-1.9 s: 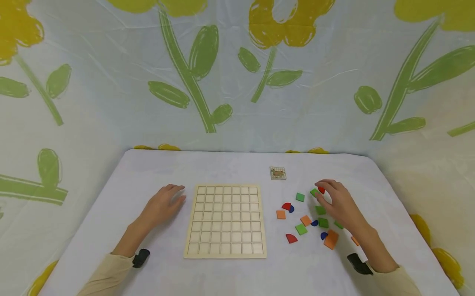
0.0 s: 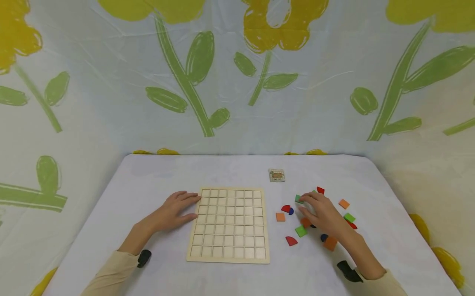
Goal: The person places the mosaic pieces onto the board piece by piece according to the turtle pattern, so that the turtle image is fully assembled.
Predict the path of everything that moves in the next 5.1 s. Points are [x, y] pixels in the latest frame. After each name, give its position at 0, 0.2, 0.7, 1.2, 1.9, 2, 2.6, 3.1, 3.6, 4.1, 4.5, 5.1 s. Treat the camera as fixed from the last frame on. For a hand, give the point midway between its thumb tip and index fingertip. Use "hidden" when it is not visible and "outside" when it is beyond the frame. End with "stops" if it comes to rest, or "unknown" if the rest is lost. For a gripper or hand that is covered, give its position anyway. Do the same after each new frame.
white eye tile with black dot: [331, 213] [331, 213] [331, 213] [331, 213] [331, 213] [331, 213] [331, 213] [331, 213] [332, 213] [333, 212] [333, 212] [319, 204]
right hand: [300, 207] [300, 207] [299, 208] [291, 211] [290, 213] [291, 212] [291, 213] [291, 213] [313, 212] [330, 216] [330, 217] [318, 204]

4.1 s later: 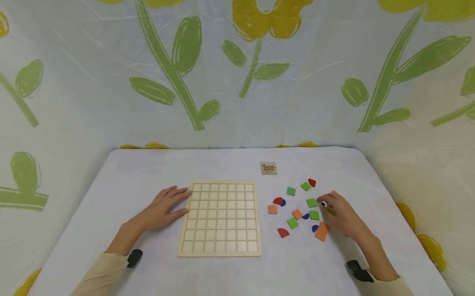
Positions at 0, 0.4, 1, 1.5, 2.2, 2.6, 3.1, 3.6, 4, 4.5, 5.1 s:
white eye tile with black dot: [324, 204] [324, 204] [311, 196] [290, 191] [262, 186] [239, 186] [218, 188] [201, 192] [196, 194] stops
right hand: [321, 208] [321, 208] [310, 196] [293, 190] [263, 185] [240, 185] [219, 187] [202, 190] [196, 192] [195, 194] [206, 193]

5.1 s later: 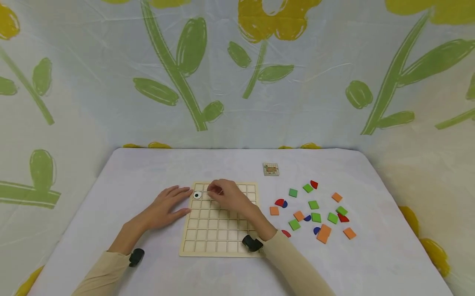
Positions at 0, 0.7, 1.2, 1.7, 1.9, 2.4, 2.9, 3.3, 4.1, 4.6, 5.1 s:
darker green square tile: [293, 192] [293, 192] [293, 192] [293, 192] [293, 192] [293, 192] [291, 193] [281, 191] [244, 190] [224, 192] [206, 199]
right hand: [208, 194] [239, 192] [264, 196] [285, 194] [290, 192] [293, 193] [292, 194] [281, 192] [245, 189] [225, 192] [206, 199]

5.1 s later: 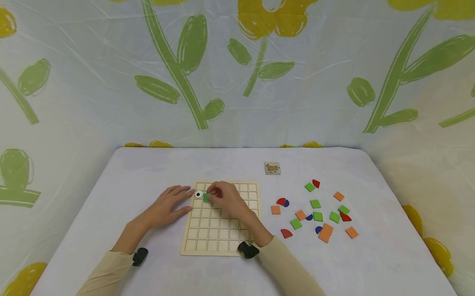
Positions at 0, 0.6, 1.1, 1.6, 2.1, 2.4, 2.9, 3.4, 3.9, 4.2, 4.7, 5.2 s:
darker green square tile: [206, 197] [197, 202] stops
red quarter-circle tile: [281, 201] [281, 201] [281, 201] [281, 201] [281, 201] [281, 201] [281, 201] [281, 201] [281, 201] [277, 197] [263, 190] [244, 189]
right hand: [207, 196] [198, 201] [198, 201] [215, 198] [237, 197] [252, 195] [276, 194] [281, 203] [279, 204] [275, 200] [261, 194] [244, 192]

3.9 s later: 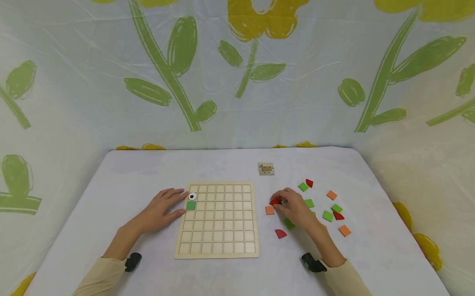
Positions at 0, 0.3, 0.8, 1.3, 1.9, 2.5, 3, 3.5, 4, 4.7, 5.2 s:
red quarter-circle tile: [275, 201] [271, 197] [257, 191] [238, 191] [215, 194] [203, 195] stops
right hand: [273, 205] [269, 201] [255, 195] [238, 194] [215, 196] [202, 195] [199, 195] [200, 196] [207, 197] [233, 197] [250, 201]

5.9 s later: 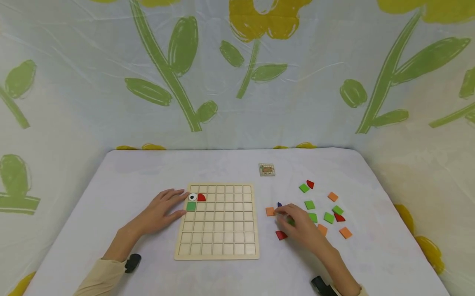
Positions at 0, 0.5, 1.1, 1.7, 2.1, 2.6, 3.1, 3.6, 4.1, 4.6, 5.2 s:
light green square tile: [291, 222] [291, 222] [289, 224] [275, 215] [263, 209] [246, 205] [227, 203] [212, 202] [202, 205] stops
right hand: [276, 219] [287, 230] [289, 228] [277, 218] [265, 212] [247, 207] [229, 204] [214, 203] [203, 206] stops

